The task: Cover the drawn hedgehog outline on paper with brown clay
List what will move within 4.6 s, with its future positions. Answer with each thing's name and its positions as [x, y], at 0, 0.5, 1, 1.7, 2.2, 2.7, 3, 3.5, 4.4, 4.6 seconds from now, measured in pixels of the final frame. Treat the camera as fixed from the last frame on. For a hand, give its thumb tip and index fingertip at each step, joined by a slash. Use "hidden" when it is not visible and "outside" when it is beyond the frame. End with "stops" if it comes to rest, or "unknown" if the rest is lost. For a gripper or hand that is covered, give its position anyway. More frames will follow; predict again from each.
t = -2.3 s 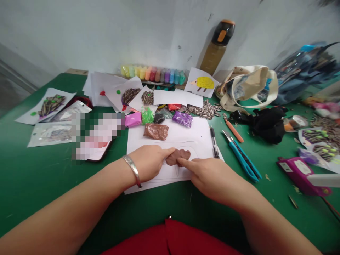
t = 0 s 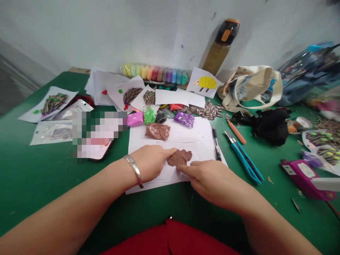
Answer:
right hand: [196, 177]/[179, 171] [192, 177]/[177, 165] [191, 171]/[172, 159] [189, 168]/[173, 158] [186, 168]/[171, 158] [185, 167]/[170, 159] [183, 167]/[169, 158] [182, 167]/[168, 159] [184, 170]/[168, 160] [200, 163]/[181, 152]

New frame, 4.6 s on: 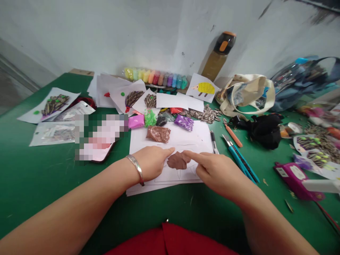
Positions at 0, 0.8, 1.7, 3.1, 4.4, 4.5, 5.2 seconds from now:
left hand: [163, 160]/[174, 150] [182, 175]/[185, 152] unknown
right hand: [199, 165]/[182, 154] [192, 173]/[187, 158] [192, 176]/[187, 168] [197, 174]/[191, 168] [196, 178]/[190, 170] [195, 177]/[188, 163] [189, 179]/[184, 160]

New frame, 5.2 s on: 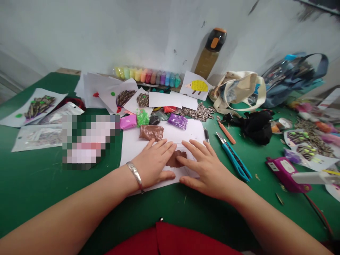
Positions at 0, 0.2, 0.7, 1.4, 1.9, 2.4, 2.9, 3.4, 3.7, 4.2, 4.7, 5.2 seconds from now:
left hand: [175, 174]/[176, 147] [177, 173]/[176, 147] [174, 174]/[175, 147] [173, 174]/[173, 147] [174, 174]/[174, 147] [175, 174]/[174, 146] [175, 175]/[175, 146] [173, 175]/[175, 145] [173, 176]/[175, 147] [173, 175]/[174, 146] [165, 170]/[169, 147] [166, 169]/[166, 154]
right hand: [182, 178]/[177, 159] [177, 172]/[174, 155] [177, 166]/[174, 151] [180, 165]/[178, 154] [178, 165]/[175, 153] [176, 165]/[173, 152] [175, 166]/[172, 152] [173, 166]/[171, 150] [172, 168]/[170, 153] [173, 168]/[169, 153] [175, 168]/[169, 157] [167, 169]/[165, 164]

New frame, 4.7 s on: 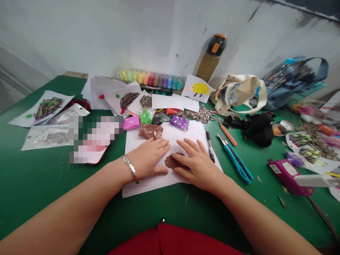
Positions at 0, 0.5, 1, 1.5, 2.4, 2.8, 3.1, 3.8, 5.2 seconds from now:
plastic bag of brown clay: [151, 131] [151, 131] [151, 131] [151, 131] [151, 131] [154, 134] [157, 137] [159, 139] [176, 156]
flattened piece of brown clay: [173, 161] [170, 162] [168, 161] [169, 161] [186, 168] stops
left hand: [168, 171]/[171, 148] [169, 170]/[169, 155] [170, 172]/[169, 156] [170, 171]/[170, 155] [171, 172]/[172, 149] [162, 143]/[169, 137] [159, 143]/[162, 133] [156, 130]/[161, 130] [178, 152]/[177, 160]
right hand: [177, 168]/[171, 157] [169, 169]/[167, 164] [170, 172]/[166, 167] [172, 170]/[168, 165] [178, 161]/[173, 152] [183, 154]/[178, 147] [182, 155]/[177, 149] [181, 151]/[180, 134] [184, 159]/[188, 162]

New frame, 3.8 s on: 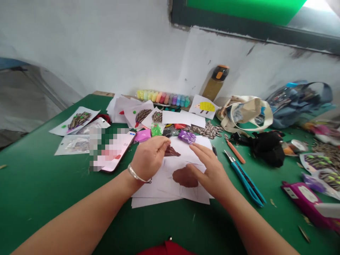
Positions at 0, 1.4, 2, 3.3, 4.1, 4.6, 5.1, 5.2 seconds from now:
plastic bag of brown clay: [170, 151] [187, 168] [186, 172] [187, 173] [187, 180] [187, 174] [188, 174] [189, 168]
left hand: [168, 143]/[172, 143] [188, 165]/[186, 172] [193, 164]/[190, 176] [194, 167]/[187, 183] [197, 171]/[186, 189] [196, 169]/[190, 182] [197, 171]/[193, 178] [199, 176]/[198, 172]
right hand: [190, 164]/[189, 147] [193, 171]/[197, 175] [192, 169]/[192, 173] [193, 171]/[202, 180] [196, 175]/[206, 181] [195, 173]/[199, 174] [196, 174]/[203, 175] [198, 171]/[205, 172]

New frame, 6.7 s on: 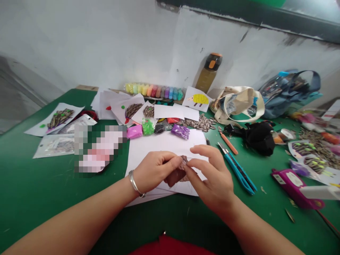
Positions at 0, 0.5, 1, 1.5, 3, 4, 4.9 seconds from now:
plastic bag of brown clay: [176, 172] [176, 172] [174, 168] [167, 160] [169, 166] [169, 174] [169, 171]
left hand: [184, 157]/[180, 176] [183, 159]/[178, 178] [179, 156]/[174, 169] [168, 139]/[179, 155] [180, 149]/[175, 165] [171, 160]/[171, 163] [170, 163]/[165, 169]
right hand: [190, 166]/[187, 167] [187, 162]/[184, 161] [188, 159]/[187, 164] [179, 151]/[175, 151] [181, 156]/[176, 157] [177, 161]/[170, 165] [175, 165]/[167, 169]

